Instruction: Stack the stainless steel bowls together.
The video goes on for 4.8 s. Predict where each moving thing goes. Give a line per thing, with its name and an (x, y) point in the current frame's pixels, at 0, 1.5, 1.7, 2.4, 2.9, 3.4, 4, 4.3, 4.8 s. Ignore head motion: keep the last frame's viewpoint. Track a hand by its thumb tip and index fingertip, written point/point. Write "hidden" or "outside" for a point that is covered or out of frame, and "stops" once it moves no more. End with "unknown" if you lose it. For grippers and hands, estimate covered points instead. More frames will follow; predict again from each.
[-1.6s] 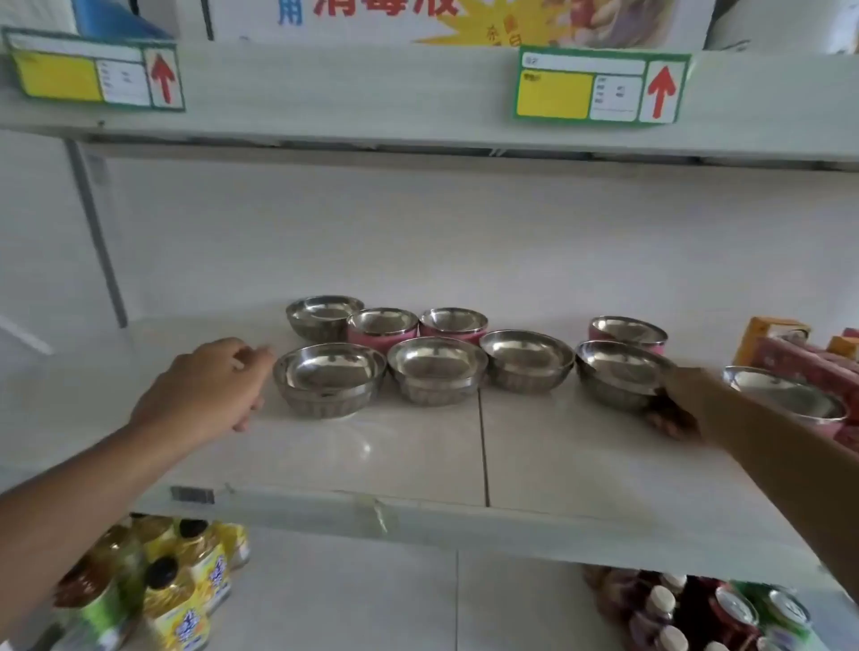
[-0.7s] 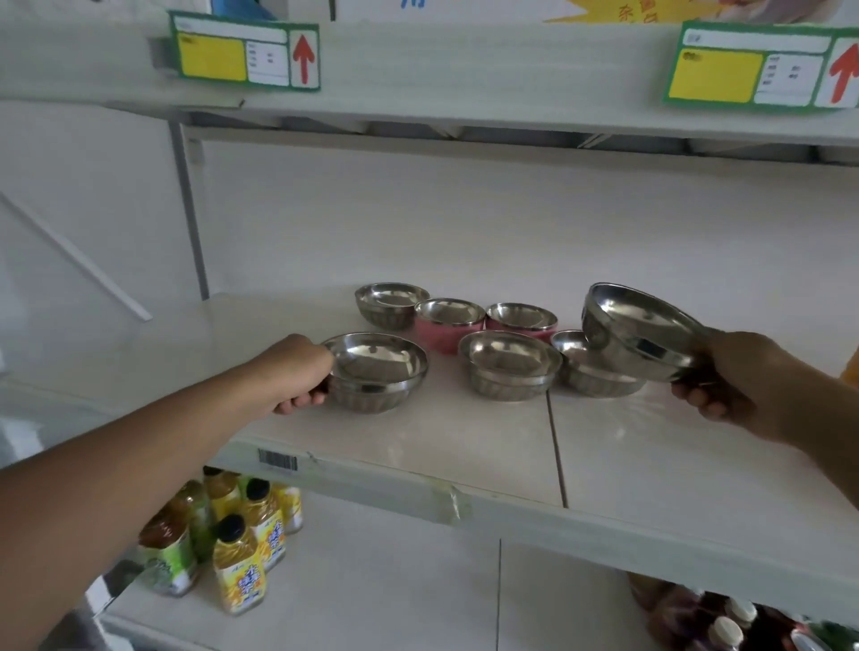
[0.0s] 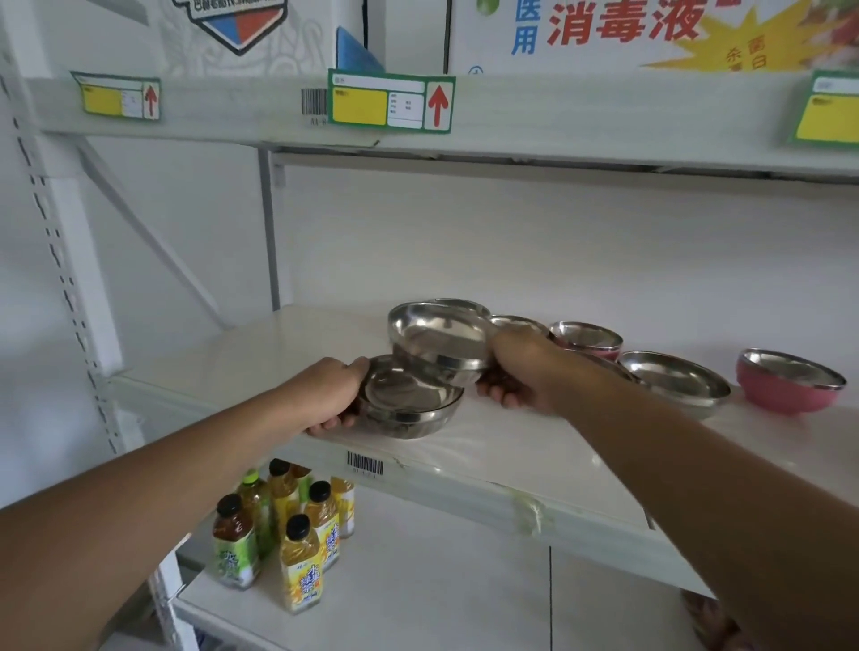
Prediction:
stainless steel bowl: (440, 342) (397, 375) stops
stainless steel bowl: (604, 366) (604, 366) (604, 366) (604, 366) (585, 383) (598, 408) (492, 551) (318, 492) (387, 328)
stainless steel bowl: (674, 383) (674, 383) (674, 383) (674, 383) (671, 385) (675, 387) (670, 439) (586, 425) (558, 350)
left hand: (364, 360)/(361, 408) (617, 450)/(544, 481) (672, 449)/(597, 481) (573, 352)/(515, 392) (532, 381)/(540, 409) (520, 411)/(542, 436) (389, 552)/(405, 593) (214, 507)/(243, 538) (306, 330)/(322, 359)
right hand: (491, 347)/(471, 374) (797, 474)/(805, 484) outside (765, 397)/(784, 440) (709, 374)/(716, 416) (710, 395)/(708, 414) (716, 445)/(738, 466) (621, 404)/(651, 440) (602, 354)/(590, 359)

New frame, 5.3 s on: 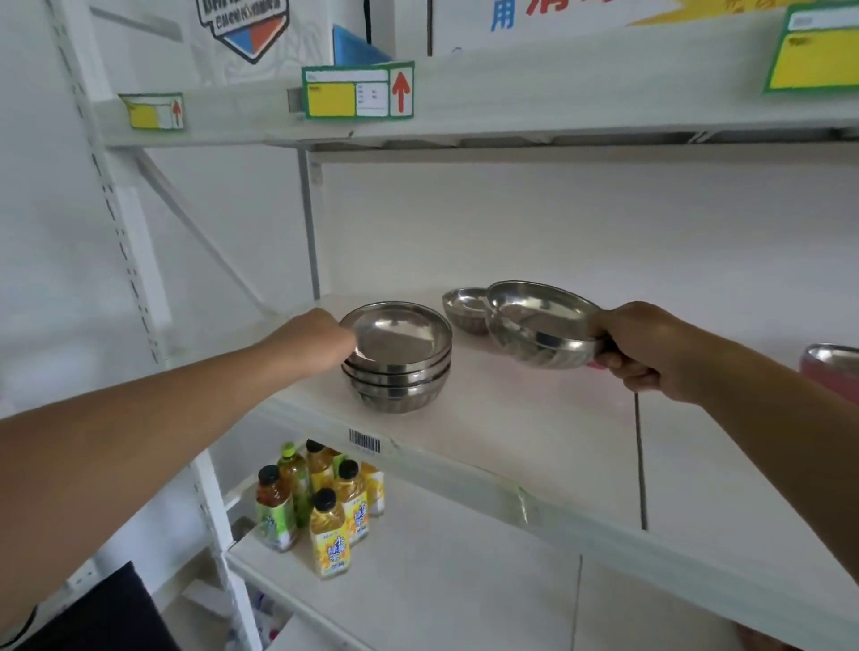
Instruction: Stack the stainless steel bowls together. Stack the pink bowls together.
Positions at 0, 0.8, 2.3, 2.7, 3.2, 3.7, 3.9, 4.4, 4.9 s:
stainless steel bowl: (397, 395) (397, 395) (714, 476) (746, 483) (747, 472) stops
stainless steel bowl: (397, 377) (397, 377) (720, 452) (753, 460) (754, 449) stops
stainless steel bowl: (396, 341) (394, 359) (727, 430) (761, 438) (762, 429) stops
stainless steel bowl: (545, 323) (394, 325) (742, 384) (778, 393) stops
left hand: (361, 322)/(332, 354) (308, 324)/(314, 355) (690, 482)/(679, 411) (712, 499)/(690, 432) (420, 387)/(391, 417) (326, 357)/(319, 386) (363, 331)/(353, 367) (440, 289)/(420, 323) (438, 304)/(439, 325)
right hand: (601, 337)/(592, 350) (441, 318)/(445, 328) (745, 510)/(738, 440) (795, 528)/(790, 475) (588, 469)/(610, 511) (486, 382)/(499, 411) (496, 374)/(509, 401) (502, 374)/(511, 397) (510, 380)/(517, 401)

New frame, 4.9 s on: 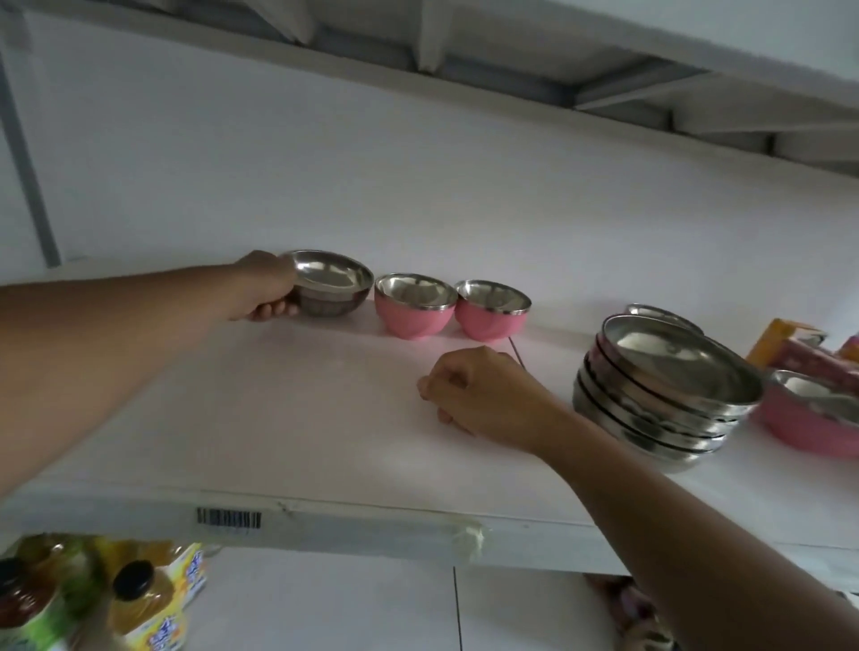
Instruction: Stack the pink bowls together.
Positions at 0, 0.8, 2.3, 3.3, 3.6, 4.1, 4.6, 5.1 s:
stainless steel bowl: (644, 440) (644, 440) (644, 440) (642, 451) (548, 447) (447, 445) (527, 455) (527, 455)
stainless steel bowl: (652, 420) (652, 420) (652, 420) (651, 432) (558, 427) (455, 424) (478, 413) (478, 413)
stainless steel bowl: (662, 401) (662, 401) (662, 401) (656, 412) (561, 406) (454, 399) (465, 388) (465, 388)
stainless steel bowl: (678, 365) (678, 365) (678, 365) (665, 391) (567, 382) (456, 373) (462, 364) (462, 364)
stainless steel bowl: (326, 282) (356, 382) (675, 345) (668, 347) (568, 333) (455, 320) stops
left hand: (289, 274)/(294, 302) (276, 391)/(290, 436) (561, 393)/(539, 395) (632, 462)/(587, 404) (532, 459)/(485, 396) (437, 467)/(386, 400) (569, 514)/(478, 491) (789, 522)/(724, 532)
right hand: (423, 378)/(435, 403) (525, 473)/(510, 467) (742, 451)/(701, 399) (703, 475)/(641, 410) (589, 467)/(560, 405) (486, 459)/(473, 385) (722, 465)/(701, 468) outside

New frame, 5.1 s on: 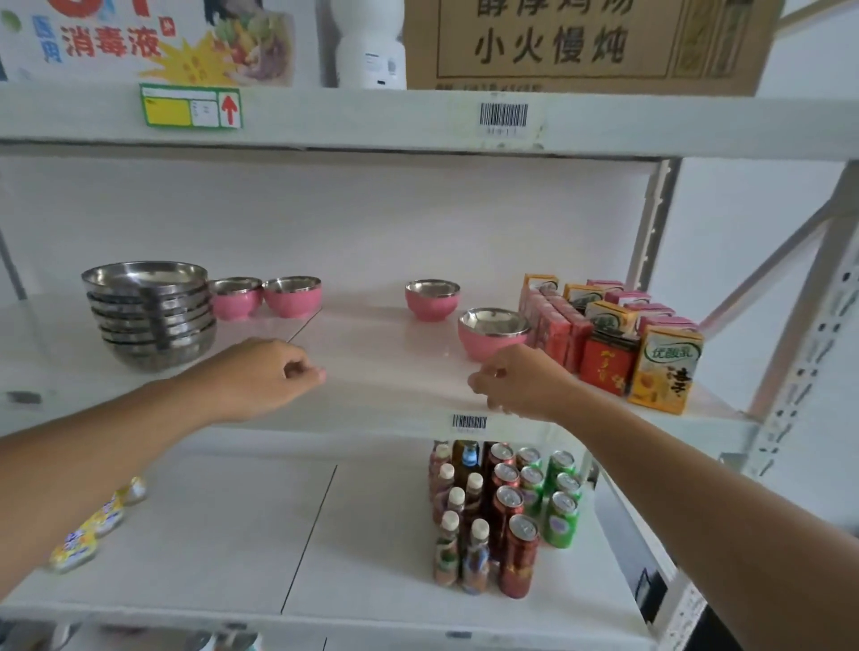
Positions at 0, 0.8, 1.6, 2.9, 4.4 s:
pink bowl with steel lining: (293, 295) (293, 295) (296, 294) (423, 348) (457, 351)
pink bowl with steel lining: (493, 332) (487, 333) (458, 322) (441, 286) (453, 314)
left hand: (323, 374)/(301, 388) (311, 350)/(294, 368) (282, 275)/(279, 326) (401, 325)/(378, 355) (336, 325)/(328, 355)
right hand: (473, 377)/(481, 390) (503, 320)/(508, 341) (487, 320)/(484, 330) (468, 284)/(467, 298) (473, 268)/(477, 274)

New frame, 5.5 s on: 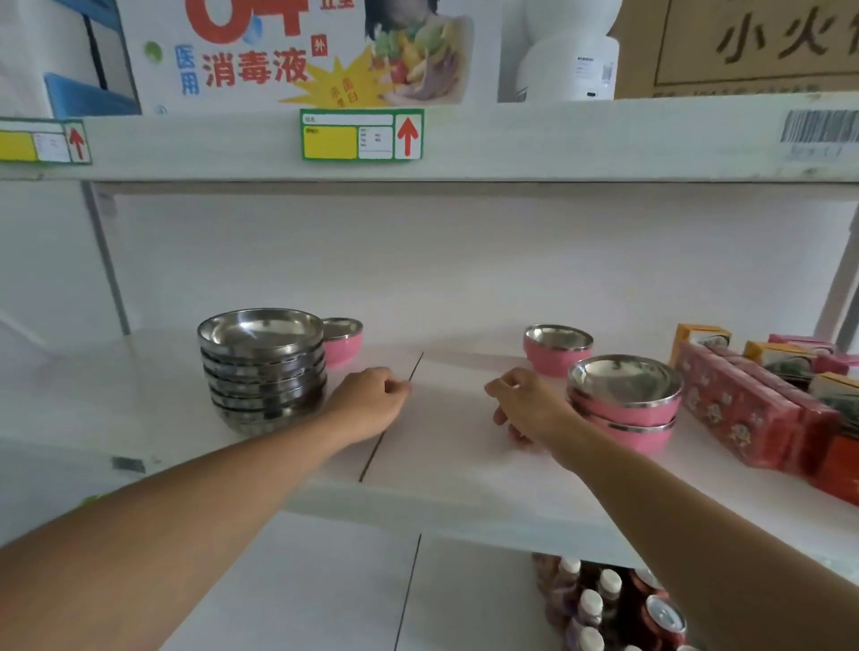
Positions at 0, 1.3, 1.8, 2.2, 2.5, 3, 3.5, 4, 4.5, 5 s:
pink bowl with steel lining: (341, 340) (388, 339) (386, 355) (405, 350) (432, 363) (495, 346) (633, 319) (625, 332) stops
pink bowl with steel lining: (557, 348) (545, 344) (513, 340) (518, 285) (626, 331) (621, 354) (621, 365) stops
left hand: (402, 382)/(391, 402) (367, 344)/(374, 357) (364, 358)/(368, 376) (381, 355)/(386, 366) (402, 363)/(409, 377) (454, 346)/(466, 359) (573, 301)/(584, 309) (594, 293)/(566, 320) (506, 395)/(489, 402) (487, 450)/(459, 442)
right hand: (493, 384)/(494, 397) (548, 338)/(554, 358) (509, 337)/(515, 347) (543, 289)/(543, 301) (689, 331)/(665, 353) (661, 341)/(676, 395) (736, 372)/(716, 415) (722, 415)/(708, 446) (658, 423)/(682, 429) (649, 473)/(676, 466)

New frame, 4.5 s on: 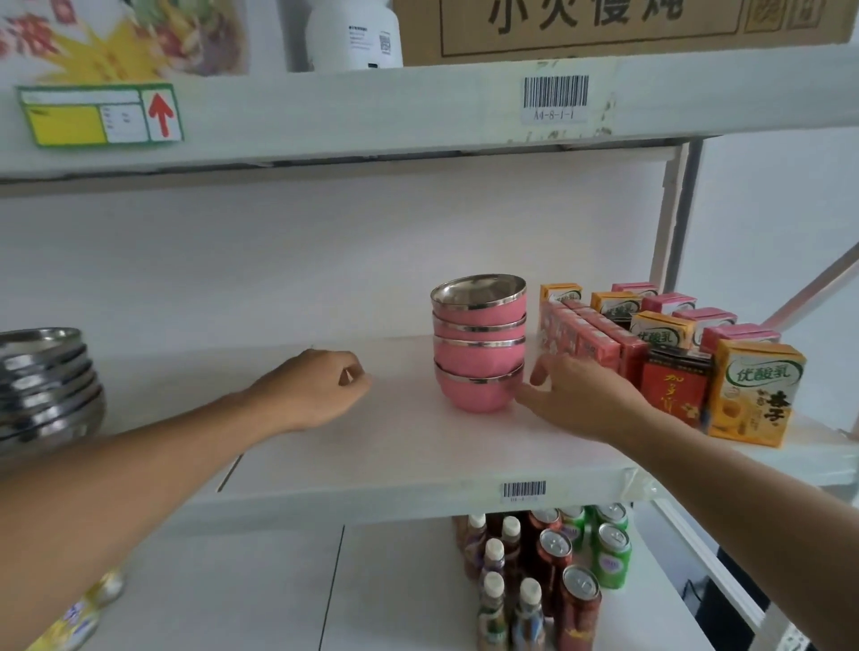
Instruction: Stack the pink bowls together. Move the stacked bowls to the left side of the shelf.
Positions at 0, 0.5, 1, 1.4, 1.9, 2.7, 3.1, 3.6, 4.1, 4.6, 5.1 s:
stainless steel bowl: (47, 438) (47, 438) (47, 438) (47, 438) (47, 438) outside outside outside outside outside outside
stainless steel bowl: (44, 413) (44, 413) (44, 413) (44, 413) (44, 413) outside outside outside outside outside outside
stainless steel bowl: (40, 393) (40, 393) (40, 393) (40, 393) (40, 393) outside outside outside outside outside outside
stainless steel bowl: (36, 375) (36, 375) (36, 375) (36, 375) (36, 375) outside outside outside outside outside outside
stainless steel bowl: (32, 348) (32, 348) (32, 348) (32, 348) (32, 348) outside outside outside outside outside outside
left hand: (371, 377)/(362, 386) (349, 434)/(331, 431) (51, 544)/(67, 528) outside outside outside outside outside outside outside outside
right hand: (508, 379)/(535, 380) (498, 426)/(531, 415) (243, 507)/(291, 461) (9, 543)/(108, 460) (29, 464)/(129, 386) outside outside outside outside/(31, 349) outside/(11, 369) outside/(33, 399)

